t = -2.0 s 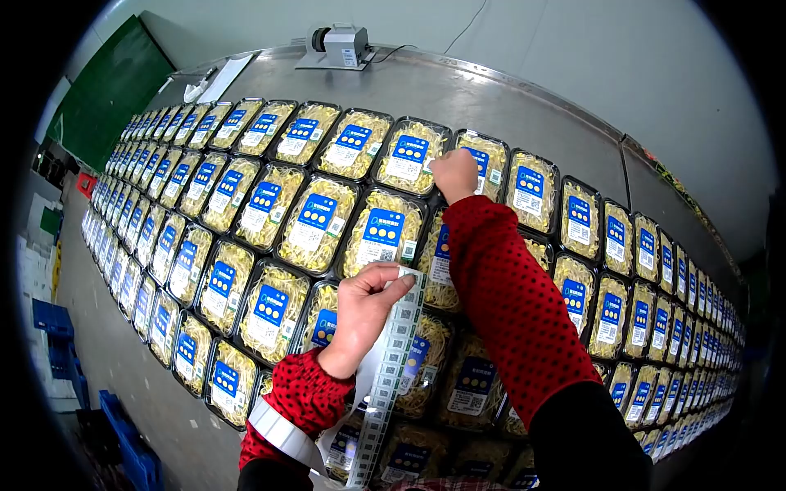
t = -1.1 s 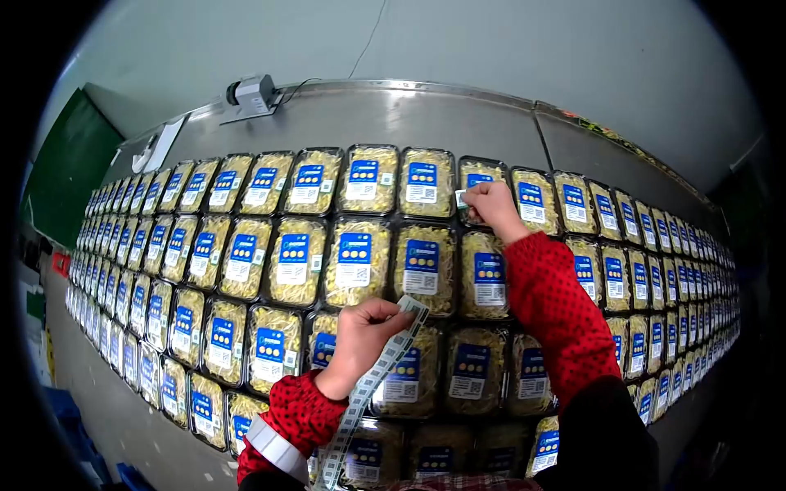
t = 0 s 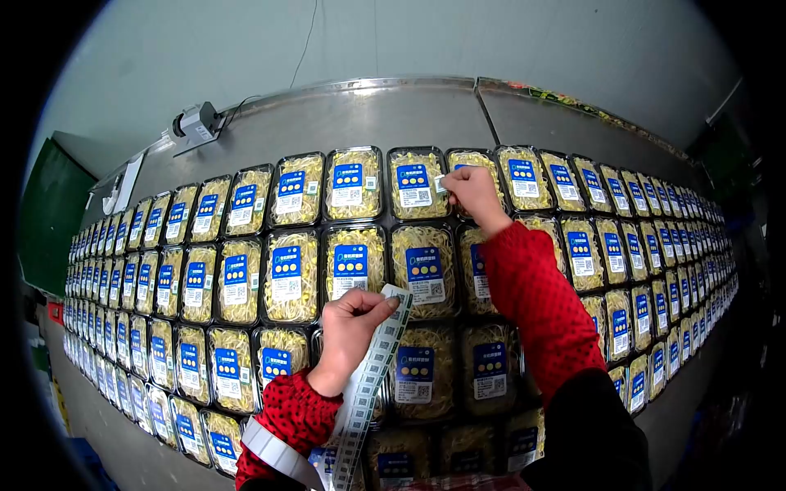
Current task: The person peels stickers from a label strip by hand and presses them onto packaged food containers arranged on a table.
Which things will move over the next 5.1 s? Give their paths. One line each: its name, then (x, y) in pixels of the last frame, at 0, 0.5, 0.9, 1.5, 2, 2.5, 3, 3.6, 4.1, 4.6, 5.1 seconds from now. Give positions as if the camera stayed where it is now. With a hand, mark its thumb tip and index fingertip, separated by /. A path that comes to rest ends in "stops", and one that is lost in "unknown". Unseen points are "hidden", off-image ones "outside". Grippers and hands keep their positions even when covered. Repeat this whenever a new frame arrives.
white and green label strip: (367, 381) (364, 373) (421, 376) (473, 353) (528, 353) (542, 345) (615, 314) (626, 317) (624, 314) (637, 311) (639, 310)
small QR code sticker: hidden hidden hidden hidden (535, 177) (507, 184) stops
left hand: (393, 304)/(388, 306) (386, 289)/(386, 286) (447, 300)/(443, 303) (493, 270)/(490, 272) (545, 277)/(542, 274) (561, 256)/(555, 268) (613, 255)/(607, 258) (619, 257)/(615, 260) (616, 245)/(613, 256) (632, 254)/(627, 257) (637, 263)/(634, 262)
right hand: (441, 183)/(441, 184) (406, 240)/(403, 239) (498, 190)/(497, 193) (508, 272)/(503, 271) (548, 180)/(549, 180) (571, 271)/(568, 266) (622, 256)/(620, 254) (578, 179)/(580, 178) (626, 253)/(622, 251) (641, 251)/(641, 251) (604, 188)/(605, 186)

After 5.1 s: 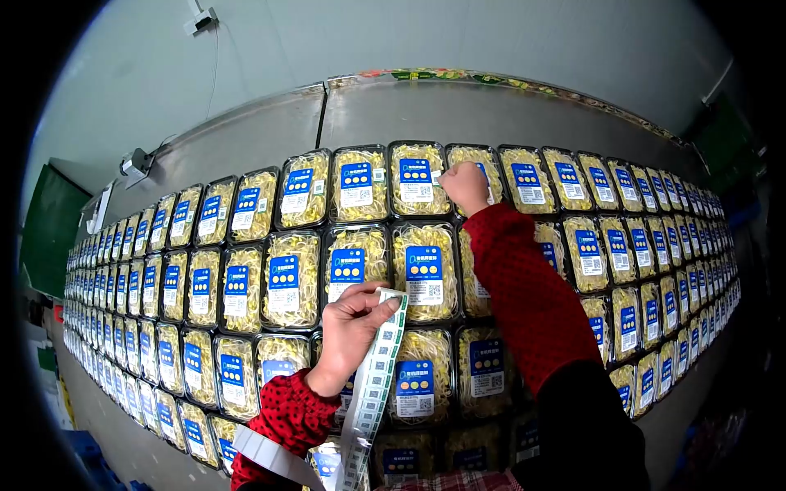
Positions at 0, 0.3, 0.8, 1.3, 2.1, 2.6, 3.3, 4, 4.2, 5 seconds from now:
white and green label strip: (376, 378) (359, 383) (412, 381) (413, 371) (447, 363) (488, 370) (495, 361) (483, 356) (509, 355) (504, 350)
left hand: (395, 304)/(393, 300) (385, 297)/(381, 294) (432, 307)/(427, 305) (436, 285)/(430, 295) (475, 298)/(472, 294) (513, 316)/(507, 317) (508, 307)/(506, 303) (513, 268)/(506, 273) (521, 285)/(516, 282) (528, 291)/(525, 288)
right hand: (442, 180)/(449, 177) (400, 248)/(396, 247) (505, 180)/(504, 183) (450, 292)/(444, 286) (525, 204)/(526, 208) (585, 196)/(583, 201) (593, 179)/(593, 182) (520, 277)/(515, 270) (543, 283)/(543, 280) (601, 180)/(607, 174)

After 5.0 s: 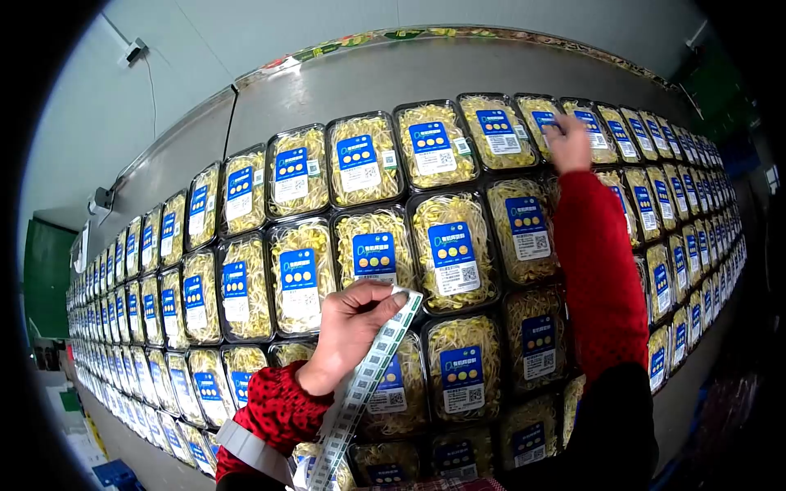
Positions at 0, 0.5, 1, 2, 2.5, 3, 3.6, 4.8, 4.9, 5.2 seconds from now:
white and green label strip: (365, 378) (447, 391) (443, 393) (436, 406) (416, 417) (384, 435) (341, 445) (288, 453) (278, 457) (258, 455)
left hand: (401, 301)/(402, 296) (471, 333)/(466, 330) (472, 331)/(468, 328) (481, 350)/(479, 346) (468, 357)/(464, 355) (439, 360)/(437, 354) (389, 392)/(384, 387) (290, 402)/(289, 399) (274, 404)/(272, 396) (268, 406)/(269, 401)
right hand: (545, 126)/(555, 117) (557, 250)/(559, 247) (636, 208)/(648, 197) (599, 220)/(607, 216) (525, 311)/(529, 305) (552, 224)/(567, 215) (492, 243)/(496, 249) (402, 268)/(410, 268) (381, 279)/(387, 278) (266, 409)/(272, 404)

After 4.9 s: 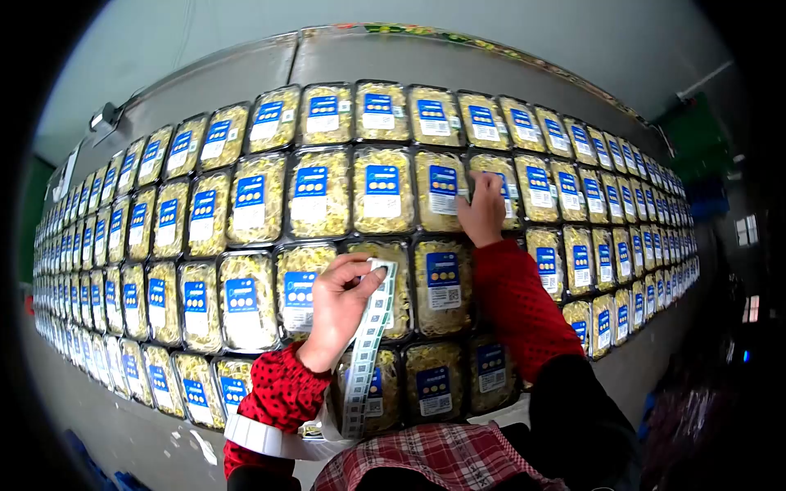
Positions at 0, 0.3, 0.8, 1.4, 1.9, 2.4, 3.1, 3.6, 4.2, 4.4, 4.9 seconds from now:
white and green label strip: (367, 341) (338, 346) (337, 353) (288, 363) (300, 369) (257, 368) (222, 378) (220, 371) (191, 383) (210, 380) (190, 384)
left hand: (382, 273)/(377, 268) (366, 282)/(361, 281) (333, 290)/(330, 290) (293, 294)/(292, 295) (287, 314)/(285, 315) (236, 312)/(235, 308) (221, 324)/(220, 322) (200, 316)/(201, 312) (183, 322)/(188, 328) (195, 332)/(197, 333) (167, 339)/(169, 336)
right hand: (460, 193)/(464, 192) (378, 276)/(380, 272) (409, 190)/(416, 183) (299, 295)/(301, 287) (338, 187)/(348, 189) (244, 304)/(238, 293) (213, 314)/(216, 313) (269, 203)/(283, 195) (183, 325)/(187, 322) (192, 258)/(196, 254) (218, 216)/(229, 209)

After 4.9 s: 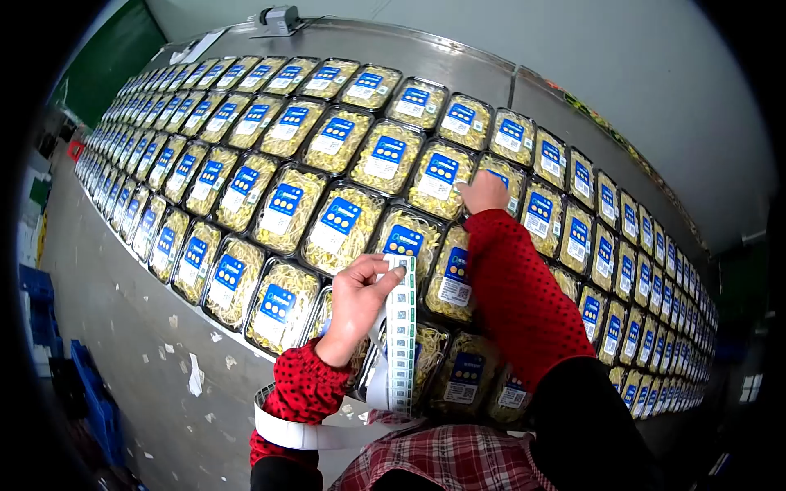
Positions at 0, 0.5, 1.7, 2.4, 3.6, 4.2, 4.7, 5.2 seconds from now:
white and green label strip: (400, 331) (383, 324) (351, 317) (304, 307) (273, 291) (317, 331) (295, 346) (323, 354)
left hand: (400, 272)/(395, 270) (378, 266)/(373, 269) (340, 256)/(340, 261) (292, 245)/(292, 247) (269, 257)/(268, 260) (321, 308)/(320, 310) (291, 326)/(291, 328) (326, 335)/(322, 333)
right hand: (463, 187)/(474, 188) (387, 240)/(390, 238) (337, 190)/(340, 190) (357, 138)/(365, 135) (306, 127)/(317, 120) (326, 304)/(322, 297) (301, 216)/(309, 215) (328, 329)/(324, 326)

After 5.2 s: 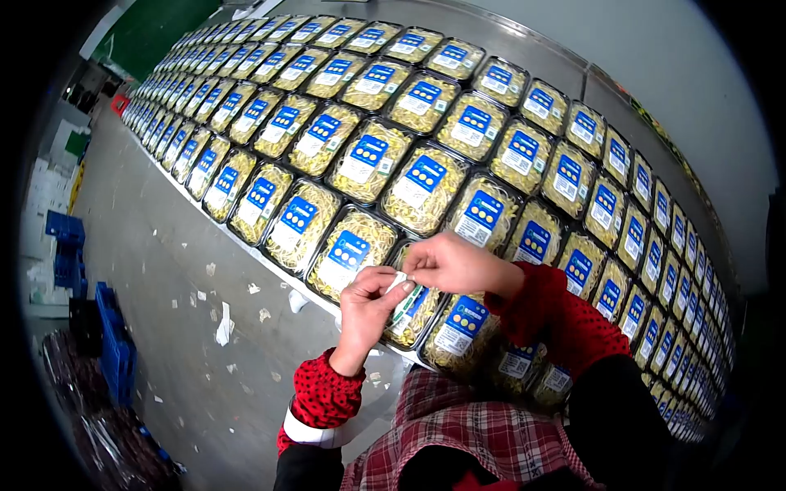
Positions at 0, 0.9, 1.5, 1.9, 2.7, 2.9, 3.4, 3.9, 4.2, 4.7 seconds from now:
white and green label strip: (403, 303) (426, 321) (460, 350) (454, 343) (511, 352) (507, 351) (544, 358) (553, 362) (576, 371) (584, 372)
left hand: (410, 284)/(404, 281) (427, 298)/(424, 301) (475, 318)/(469, 324) (464, 311)/(466, 310) (530, 321)/(527, 317) (528, 319)/(524, 317) (556, 337)/(553, 335) (571, 337)/(566, 337) (593, 349)/(592, 347) (601, 355)/(596, 352)
right hand: (414, 276)/(409, 274) (441, 304)/(432, 294) (503, 237)/(506, 243) (495, 247)/(497, 245) (552, 261)/(556, 266) (558, 263)/(568, 264) (579, 331)/(580, 332) (596, 294)/(596, 299) (603, 351)/(601, 347) (622, 342)/(621, 342)

